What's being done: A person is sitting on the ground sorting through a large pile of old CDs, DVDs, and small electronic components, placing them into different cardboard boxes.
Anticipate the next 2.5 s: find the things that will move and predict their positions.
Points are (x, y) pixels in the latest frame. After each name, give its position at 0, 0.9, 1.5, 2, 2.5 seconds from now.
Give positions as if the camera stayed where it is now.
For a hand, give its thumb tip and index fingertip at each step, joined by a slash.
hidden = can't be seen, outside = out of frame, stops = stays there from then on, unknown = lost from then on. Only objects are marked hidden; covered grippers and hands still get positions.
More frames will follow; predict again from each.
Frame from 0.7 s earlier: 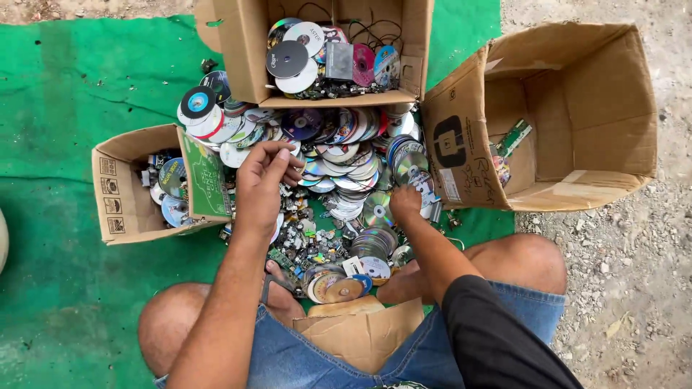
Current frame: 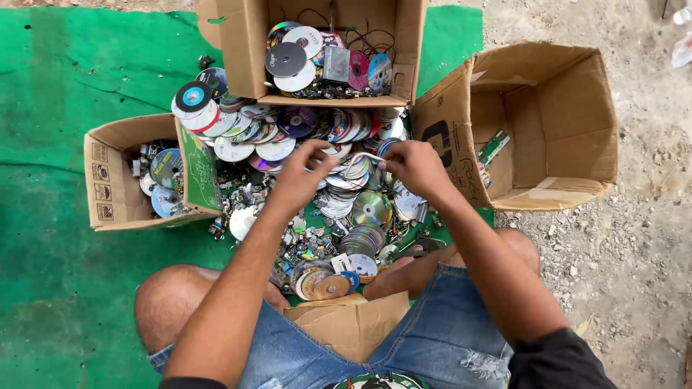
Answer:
short white cable: (365, 156) (346, 142) (359, 148) (375, 86) hidden
left hand: (335, 160)/(331, 147) (324, 162)/(335, 158) (331, 147)/(331, 142) (320, 142)/(322, 139) (308, 143)/(312, 141)
right hand: (382, 165)/(383, 161) (362, 153)/(364, 144) (367, 156)/(362, 150) (377, 93)/(375, 89) (385, 117)/(379, 115)

